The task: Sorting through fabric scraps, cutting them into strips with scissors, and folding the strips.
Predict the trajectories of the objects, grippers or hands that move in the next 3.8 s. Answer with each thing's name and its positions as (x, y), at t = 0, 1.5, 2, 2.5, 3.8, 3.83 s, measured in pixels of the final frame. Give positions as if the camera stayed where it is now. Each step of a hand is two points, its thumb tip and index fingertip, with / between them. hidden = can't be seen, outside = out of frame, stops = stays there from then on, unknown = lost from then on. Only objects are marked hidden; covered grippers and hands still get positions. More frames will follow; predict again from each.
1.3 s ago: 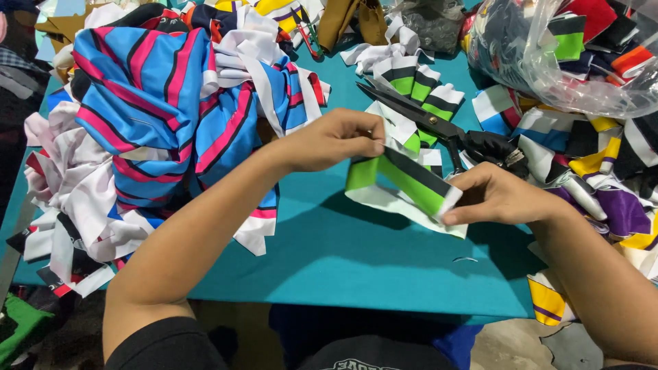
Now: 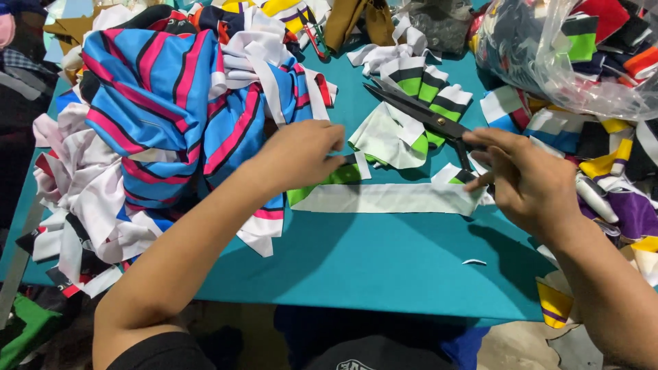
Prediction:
green, black and white fabric strip: (386, 195) (397, 199) (386, 192) (409, 208) (399, 191) (400, 191)
left hand: (340, 161)/(333, 151) (385, 196)/(393, 200) (378, 194)/(392, 188) (398, 201)/(416, 201) (420, 179)/(434, 160) (424, 178)/(438, 156)
right hand: (491, 159)/(474, 136) (445, 191)/(443, 185) (433, 186)/(425, 156) (425, 216)/(410, 175) (435, 179)/(429, 179) (437, 177)/(430, 177)

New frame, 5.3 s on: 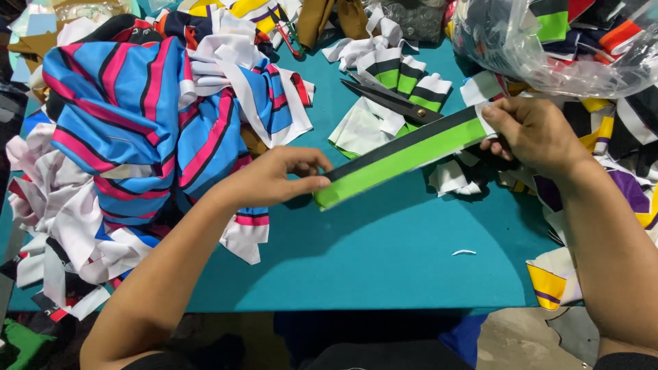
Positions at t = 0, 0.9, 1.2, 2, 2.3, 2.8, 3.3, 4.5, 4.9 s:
green, black and white fabric strip: (405, 155) (404, 160) (404, 161) (393, 164) (393, 163) (404, 163) (401, 175) (344, 203) (356, 194)
left hand: (327, 183)/(334, 179) (332, 181)/(339, 159) (334, 185)/(334, 168) (330, 187)/(326, 185) (331, 189)/(327, 186) (330, 195)/(341, 171) (337, 203)/(349, 177) (330, 186)/(337, 179) (319, 177)/(332, 173)
right hand: (484, 116)/(477, 127) (462, 140)/(471, 130) (464, 136)/(465, 136) (472, 137)/(459, 133) (461, 143)/(457, 131) (485, 119)/(479, 103) (477, 130)/(473, 108) (362, 191)/(346, 169) (381, 184)/(371, 172)

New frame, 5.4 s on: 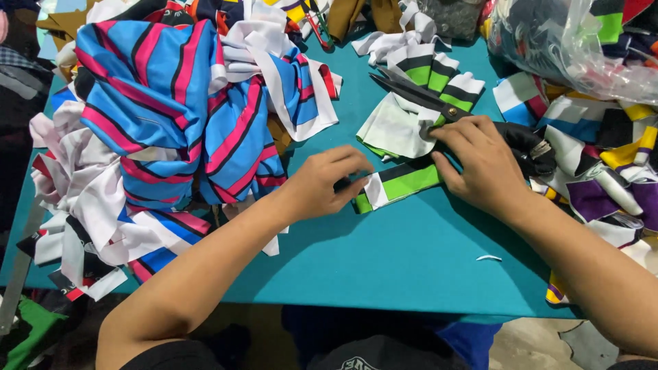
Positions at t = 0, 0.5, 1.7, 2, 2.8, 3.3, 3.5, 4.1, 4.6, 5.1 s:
green, black and white fabric strip: (401, 183) (395, 183) (373, 197) (401, 176) (404, 185) (434, 185) (418, 198) (424, 201) (407, 187) (404, 195)
left hand: (364, 178)/(369, 175) (366, 191)/(372, 188) (352, 194)/(376, 175) (348, 182)/(367, 166) (375, 203)/(372, 200) (407, 216)/(408, 211) (398, 188)/(406, 185) (408, 213)/(400, 206) (410, 200)/(410, 164) (399, 195)/(395, 200)
right hand: (435, 153)/(433, 139) (406, 197)/(402, 191) (384, 184)/(380, 184) (366, 211)/(367, 206) (432, 173)/(437, 174) (451, 168)/(453, 162) (428, 198)/(433, 197) (428, 185)/(432, 177) (423, 186)/(416, 180) (418, 187)/(407, 176)

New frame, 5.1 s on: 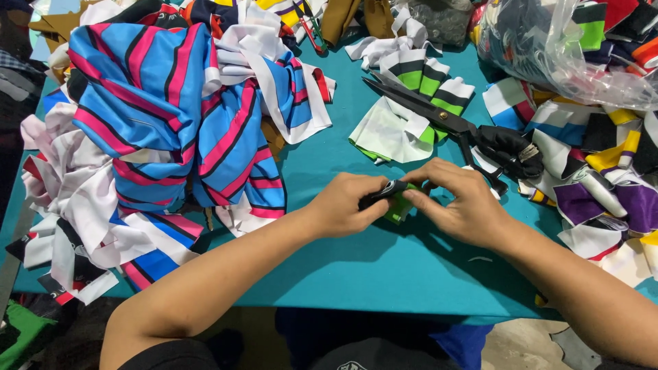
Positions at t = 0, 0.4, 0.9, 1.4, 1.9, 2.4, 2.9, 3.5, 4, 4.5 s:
green, black and white fabric strip: (396, 198) (400, 199) (395, 183) (398, 191) (400, 187) (414, 178) (405, 173) hidden hidden outside
left hand: (391, 199)/(387, 203) (394, 198)/(392, 199) (383, 180)/(392, 186) (379, 169)/(398, 174) (387, 184)/(392, 171) (407, 211)/(407, 152) (387, 177)/(391, 170) (411, 191)/(406, 193) (455, 194)/(451, 193) (458, 193)/(456, 192)
right hand: (409, 191)/(398, 180) (405, 193)/(397, 182) (403, 190)/(395, 178) (416, 190)/(394, 178) (411, 186)/(397, 164) (407, 179)/(400, 164) (406, 185)/(401, 166) outside (574, 13)/(600, 6) (637, 117)/outside

